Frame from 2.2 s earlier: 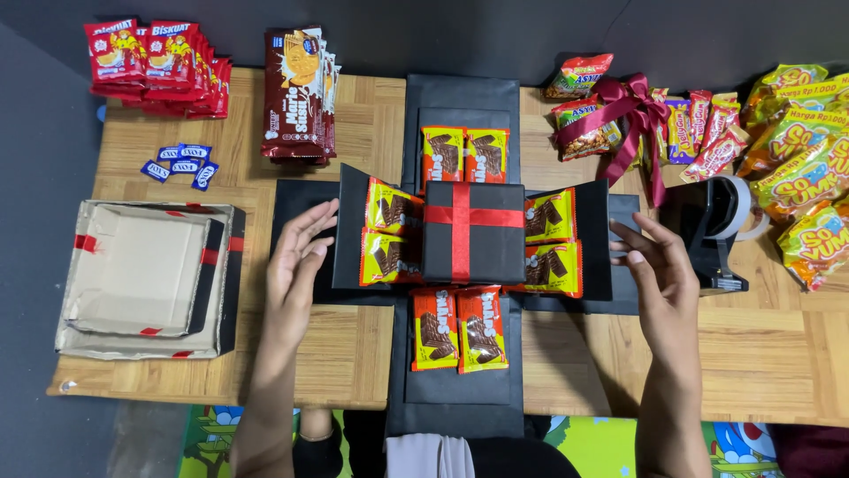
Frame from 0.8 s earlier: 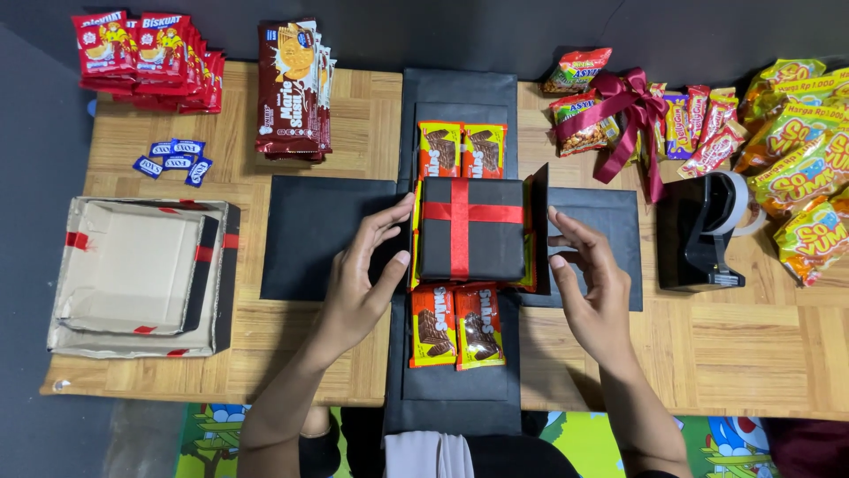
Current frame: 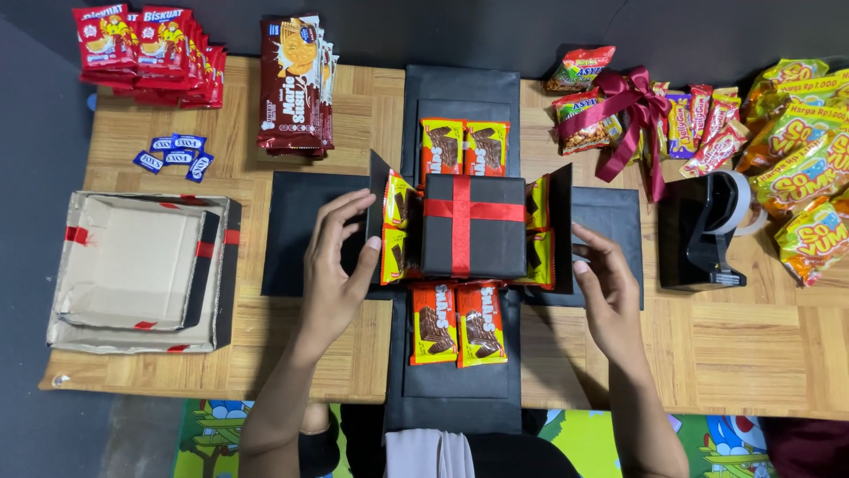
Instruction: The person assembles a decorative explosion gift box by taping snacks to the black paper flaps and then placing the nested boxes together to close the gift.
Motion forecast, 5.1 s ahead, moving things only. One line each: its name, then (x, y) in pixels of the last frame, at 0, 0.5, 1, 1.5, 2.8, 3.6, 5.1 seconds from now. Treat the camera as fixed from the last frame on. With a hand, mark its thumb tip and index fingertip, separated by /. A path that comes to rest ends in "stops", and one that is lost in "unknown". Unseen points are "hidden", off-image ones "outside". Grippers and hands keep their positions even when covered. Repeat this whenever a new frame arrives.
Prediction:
left hand: (377, 235)/(372, 197) (325, 240)/(313, 206) (352, 177)/(352, 174) (369, 181)/(366, 185) (372, 178)/(369, 181) (371, 184)/(365, 189) (370, 184)/(366, 183)
right hand: (577, 264)/(573, 233) (611, 259)/(610, 229) (607, 258)/(605, 228) (604, 258)/(602, 229) (604, 259)/(603, 229) (610, 250)/(601, 223) (552, 302)/(559, 291)

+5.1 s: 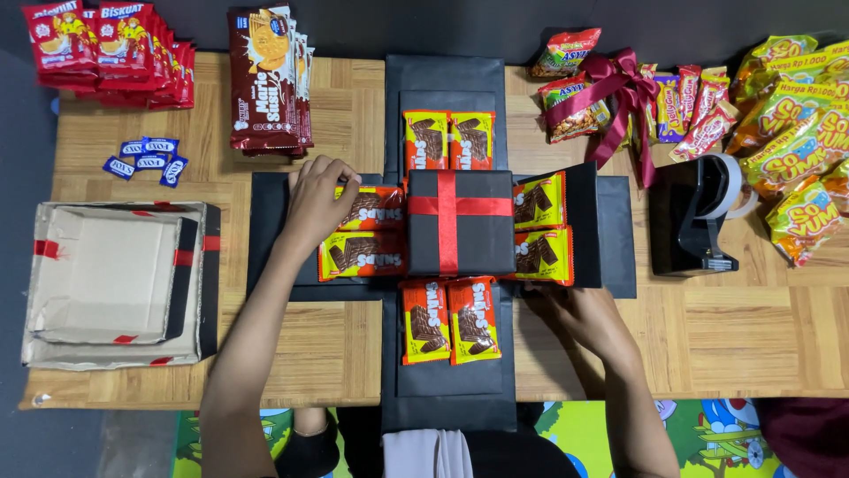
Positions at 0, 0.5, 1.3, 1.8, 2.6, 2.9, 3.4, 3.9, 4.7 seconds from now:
left hand: (356, 184)/(352, 183) (356, 184)/(352, 183) (354, 182)/(349, 182) (378, 242)/(383, 236) (355, 213)/(353, 200) (354, 211)/(353, 195) (402, 312)/(412, 277) (399, 319)/(411, 289) (408, 283)/(406, 209)
right hand: (546, 298)/(553, 286) (546, 297)/(541, 303) (525, 287)/(526, 295) (555, 301)/(544, 309) (521, 219)/(515, 210) (515, 211)/(513, 205) (501, 297)/(504, 271) (502, 301)/(511, 264) (518, 283)/(521, 232)

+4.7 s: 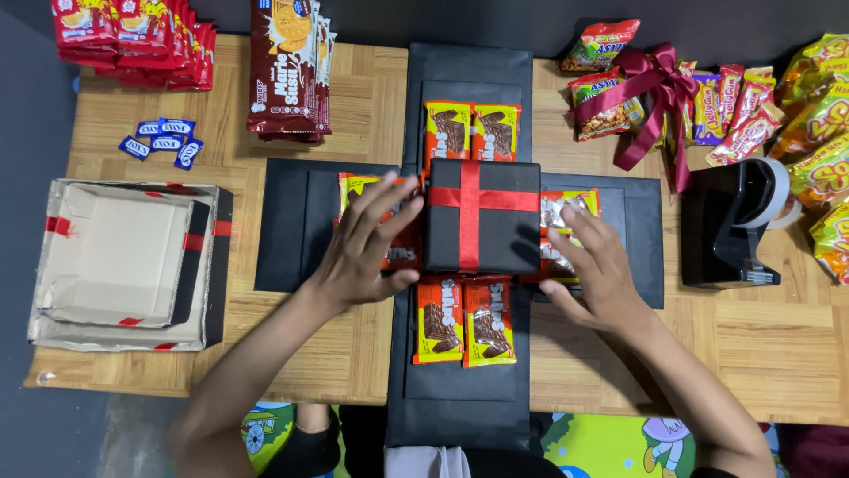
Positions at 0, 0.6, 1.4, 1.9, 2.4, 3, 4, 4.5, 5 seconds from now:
left hand: (424, 278)/(425, 202) (443, 281)/(447, 204) (408, 324)/(423, 293) (412, 304)/(442, 268) (415, 290)/(441, 264) (414, 304)/(442, 264) (394, 272)/(427, 222) (436, 145)/(423, 103) (423, 138)/(416, 110)
right hand: (539, 284)/(546, 230) (524, 282)/(528, 251) (527, 314)/(543, 287) (531, 312)/(537, 266) (530, 298)/(532, 265) (534, 311)/(534, 265) (569, 267)/(547, 240) (530, 151)/(538, 112) (548, 147)/(544, 116)

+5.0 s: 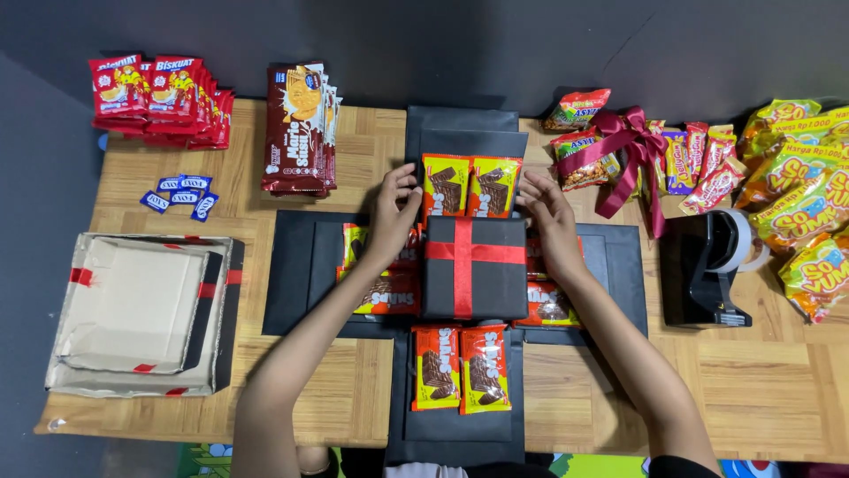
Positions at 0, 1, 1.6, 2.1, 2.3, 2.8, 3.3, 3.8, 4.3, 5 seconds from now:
left hand: (418, 192)/(412, 166) (404, 191)/(416, 207) (402, 186)/(414, 210) (382, 200)/(383, 197) (340, 202)/(326, 207) (330, 211)/(315, 227) (351, 215)/(356, 213) (393, 231)/(406, 214) (401, 231)/(418, 211) (400, 218)/(414, 187)
right hand: (531, 201)/(527, 174) (536, 200)/(528, 212) (489, 227)/(492, 179) (441, 254)/(449, 199) (442, 254)/(448, 201) (441, 255)/(445, 202) (442, 253)/(446, 201) (444, 255)/(446, 202) (445, 255)/(424, 215) (446, 254)/(416, 224)

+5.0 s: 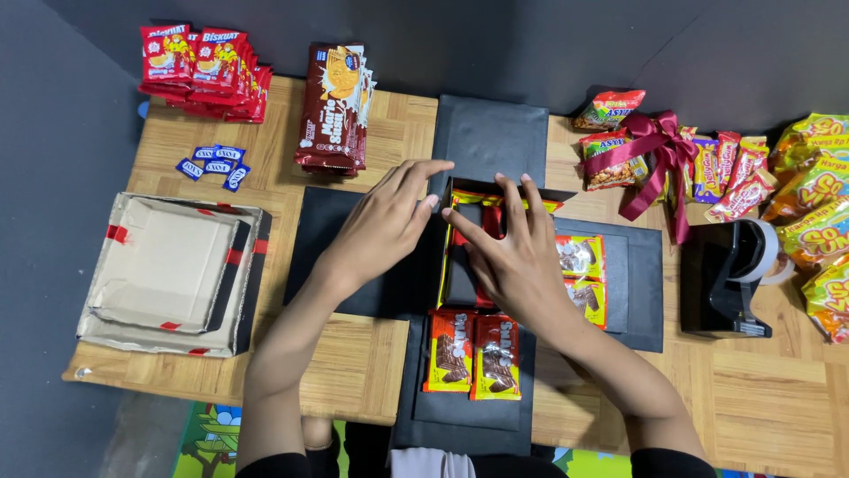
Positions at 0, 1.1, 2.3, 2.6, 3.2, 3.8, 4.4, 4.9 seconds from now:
medium black box lid with red ribbon cross: (168, 264) (168, 264) (138, 268) (312, 141) (462, 115) (470, 113) (489, 109) (485, 122)
left hand: (431, 199)/(447, 169) (430, 215)/(444, 188) (105, 320)/(96, 298) (258, 196)/(266, 162) (458, 114)/(454, 106) (466, 125)/(462, 120) (485, 129)/(480, 118) (429, 106)/(446, 116)
right hand: (472, 239)/(446, 207) (443, 276)/(443, 224) (448, 266)/(441, 227) (449, 264)/(442, 227) (449, 263)/(438, 225) (503, 219)/(507, 182) (500, 188)/(523, 138) (506, 185)/(526, 141)

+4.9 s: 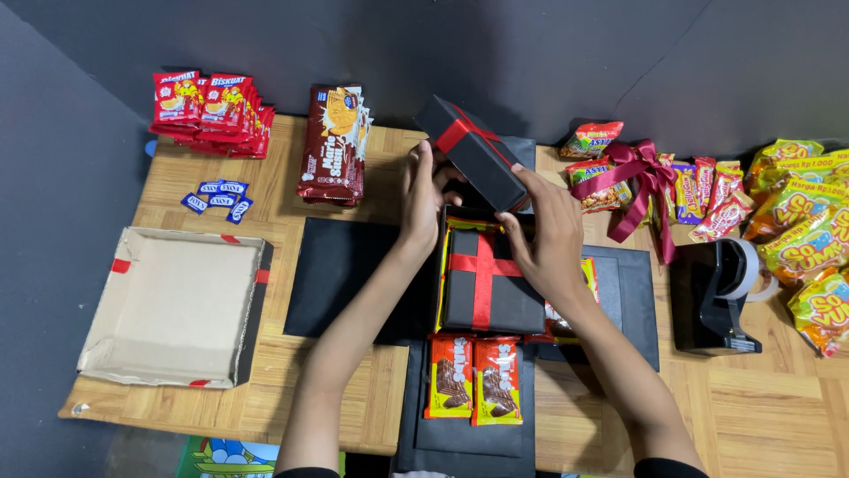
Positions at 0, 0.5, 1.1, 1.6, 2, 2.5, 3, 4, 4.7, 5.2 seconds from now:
black explosion box with snack-lined flaps: (492, 283) (490, 283) (492, 283) (490, 284) (491, 283) (491, 279) (490, 279) (489, 291) (490, 295) (491, 301)
medium black box lid with red ribbon cross: (475, 153) (474, 156) (477, 154) (476, 154) (476, 153) (503, 134) (492, 140) (516, 220) (510, 258) (504, 269)
left hand: (422, 139)/(438, 148) (422, 144)/(430, 149) (411, 147)/(422, 157) (407, 147)/(422, 164) (432, 150)/(435, 153) (434, 204)/(449, 199) (437, 198)/(454, 201) (413, 204)/(438, 191) (425, 202)/(448, 208) (432, 206)/(451, 216)
right hand: (496, 210)/(514, 170) (494, 210)/(509, 170) (496, 211)/(511, 170) (494, 211)/(512, 172) (494, 210)/(512, 170) (499, 207)/(515, 168) (491, 208)/(507, 169) (475, 282)/(469, 245) (462, 323)/(453, 285) (536, 373)/(523, 291)

